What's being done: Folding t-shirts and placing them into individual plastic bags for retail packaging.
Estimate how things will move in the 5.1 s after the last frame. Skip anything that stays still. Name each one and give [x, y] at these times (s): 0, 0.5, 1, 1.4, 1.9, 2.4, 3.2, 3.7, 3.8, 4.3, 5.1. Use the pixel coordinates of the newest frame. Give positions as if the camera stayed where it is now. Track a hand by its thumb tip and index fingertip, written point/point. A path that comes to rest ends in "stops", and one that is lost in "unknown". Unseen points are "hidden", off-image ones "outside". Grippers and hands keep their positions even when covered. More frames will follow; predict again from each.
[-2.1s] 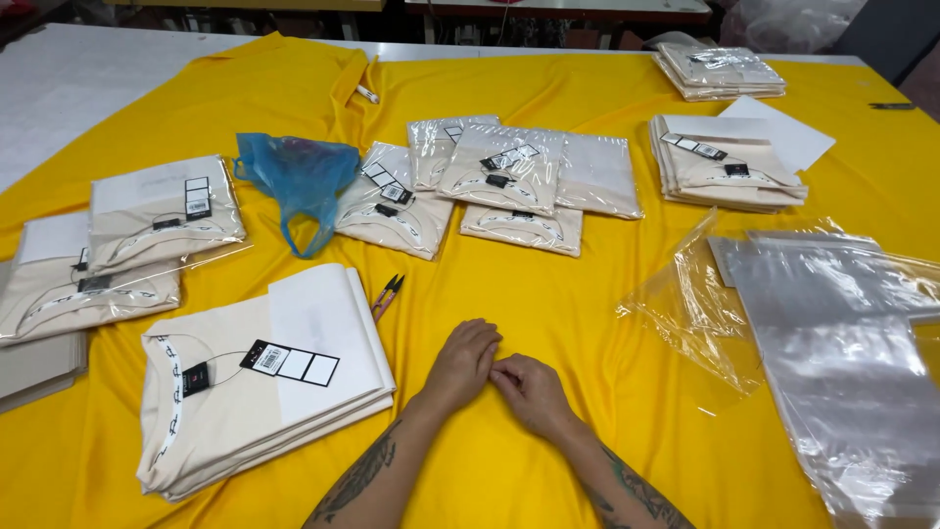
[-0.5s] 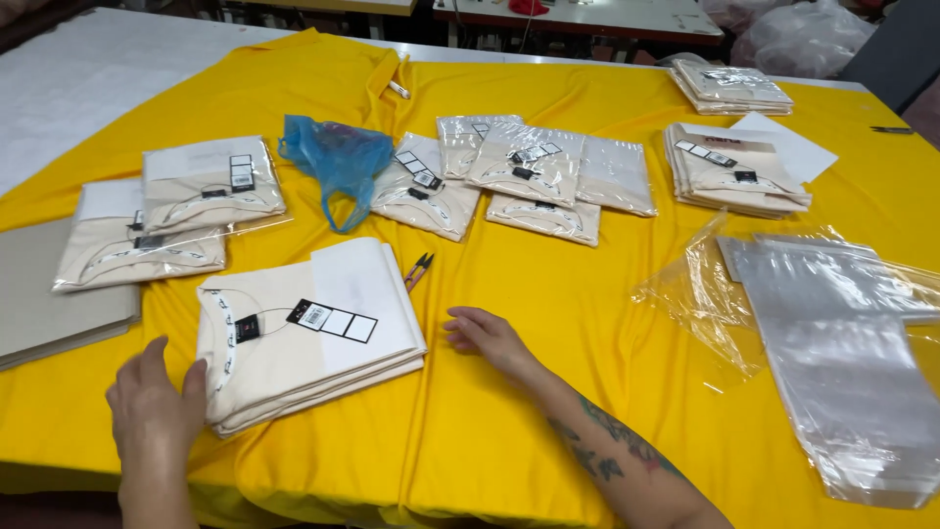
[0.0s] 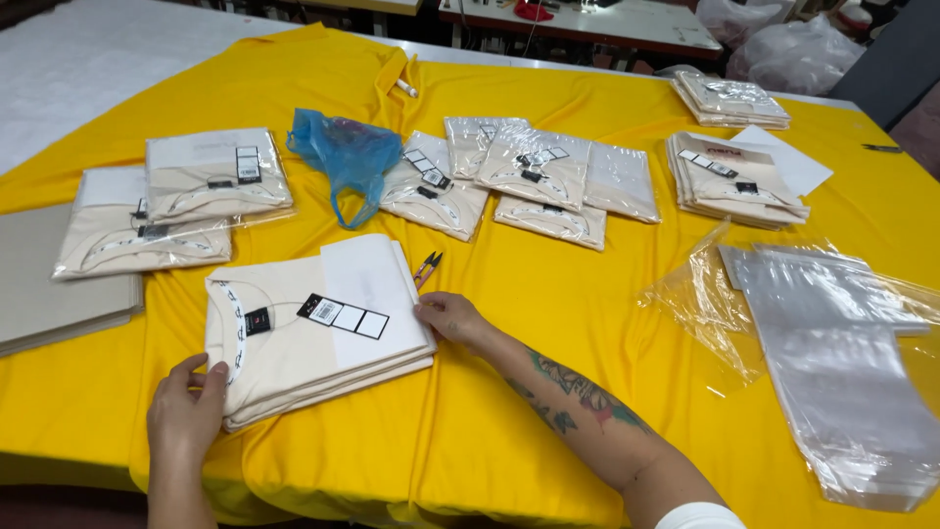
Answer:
folded cream t-shirt with tag: [316, 317] [320, 319] [317, 314] [319, 320] [456, 349] [540, 368] [554, 380] [546, 381] stops
clear plastic bag: hidden hidden hidden hidden hidden hidden hidden [857, 368] [852, 376] [836, 373] [619, 344]
left hand: [218, 367]/[207, 362] [226, 362]/[215, 356] [221, 359]/[206, 355] [217, 366]/[212, 359] [256, 362]/[242, 336] [478, 347]/[475, 322] [529, 355]/[531, 330] [524, 363]/[525, 336] [506, 358]/[509, 329] [484, 360]/[485, 337] [523, 340]/[533, 327]
right hand: [415, 306]/[418, 305] [389, 314]/[392, 295] [396, 297]/[405, 300] [380, 315]/[384, 297] [531, 348]/[512, 314] [589, 344]/[598, 305] [612, 380]/[615, 345] [794, 408]/[826, 389] [824, 424]/[843, 420] [873, 366]/[860, 377] [610, 359]/[607, 346]

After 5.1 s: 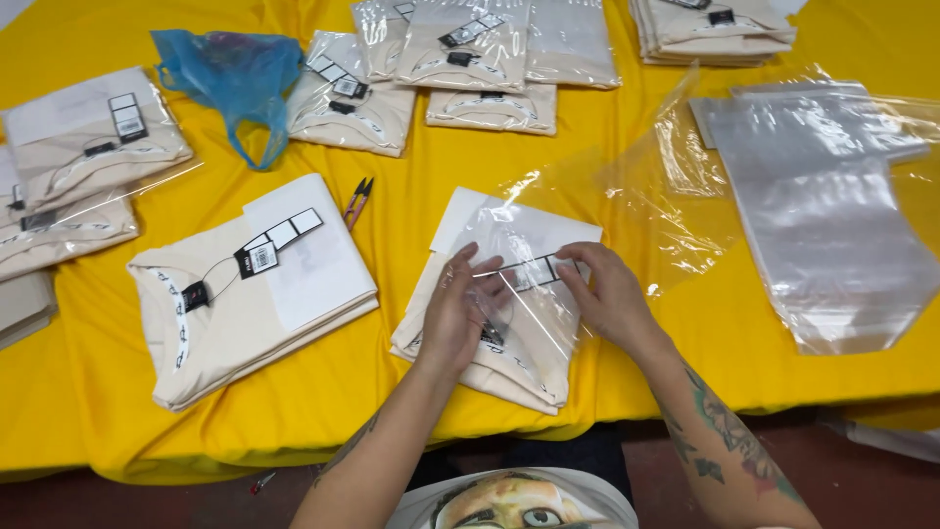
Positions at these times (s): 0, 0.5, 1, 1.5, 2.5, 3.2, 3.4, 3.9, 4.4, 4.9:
clear plastic bag: [566, 250] [507, 270] [515, 222] [514, 217] [514, 255] [432, 250] [427, 271] [435, 258] [549, 154] [597, 118]
left hand: [462, 265]/[474, 247] [393, 265]/[401, 257] [391, 279]/[396, 284] [349, 269]/[365, 287] [435, 309]/[437, 277] [379, 297]/[388, 289] [368, 300]/[375, 298] [373, 282]/[368, 256] [464, 138]/[450, 88] [515, 91]/[489, 40]
right hand: [560, 267]/[557, 252] [618, 211]/[642, 191] [660, 151]/[651, 159] [671, 118]/[660, 133] [603, 144]/[593, 162] [624, 174]/[518, 185] [496, 259]/[483, 260] [507, 206]/[483, 209] [636, 150]/[643, 102] [654, 180]/[648, 168]

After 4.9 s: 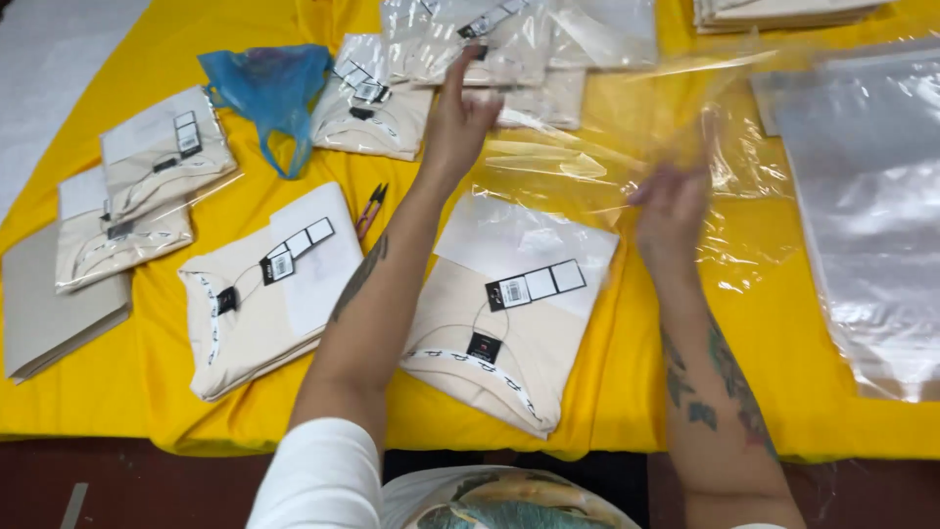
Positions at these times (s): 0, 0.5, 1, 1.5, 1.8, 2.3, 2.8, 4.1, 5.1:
clear plastic bag: [587, 132] [565, 195] [530, 211] [501, 206] [511, 196] [488, 195] [505, 197] [503, 188] [506, 204]
left hand: [501, 108]/[471, 57] [504, 171]/[495, 141] [453, 230]/[443, 219] [462, 237]/[453, 181] [487, 198]/[487, 194] [475, 199]/[468, 205] [500, 194]/[517, 210] [452, 186]/[452, 175] [456, 185]/[464, 177]
right hand: [657, 199]/[650, 185] [491, 283]/[508, 223] [518, 243]/[514, 229] [501, 206]/[489, 216] [474, 254]/[493, 200] [526, 193]/[504, 202] [537, 194]/[507, 188] [571, 190]/[566, 172] [555, 186]/[561, 187]

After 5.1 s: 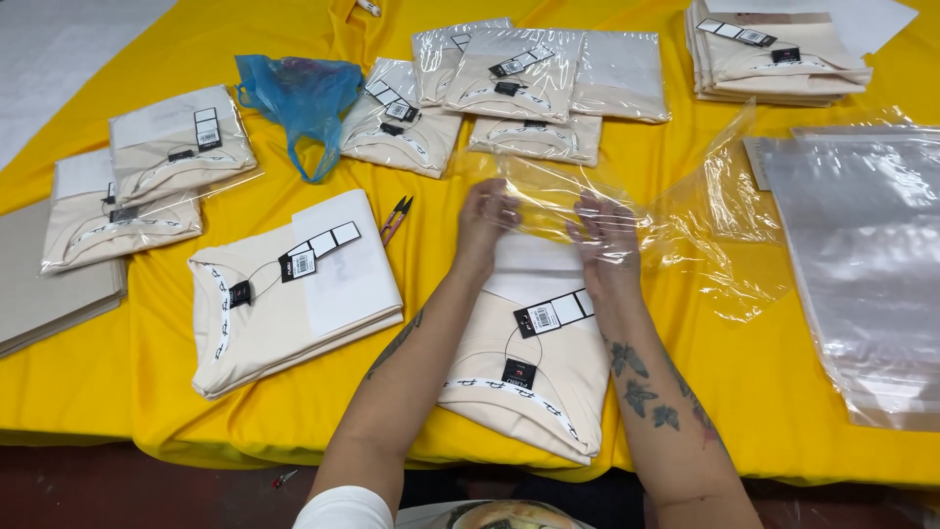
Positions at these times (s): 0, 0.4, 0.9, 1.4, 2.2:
clear plastic bag: [546, 213] [522, 209] [538, 211] [542, 230] [549, 231]
left hand: [499, 191]/[506, 185] [461, 178]/[459, 177] [472, 212]/[449, 185] [547, 254]/[561, 232] [558, 257]/[588, 230]
right hand: [597, 201]/[601, 202] [580, 206]/[599, 215] [610, 196]/[589, 223] [602, 205]/[584, 212] [580, 208]/[585, 184]

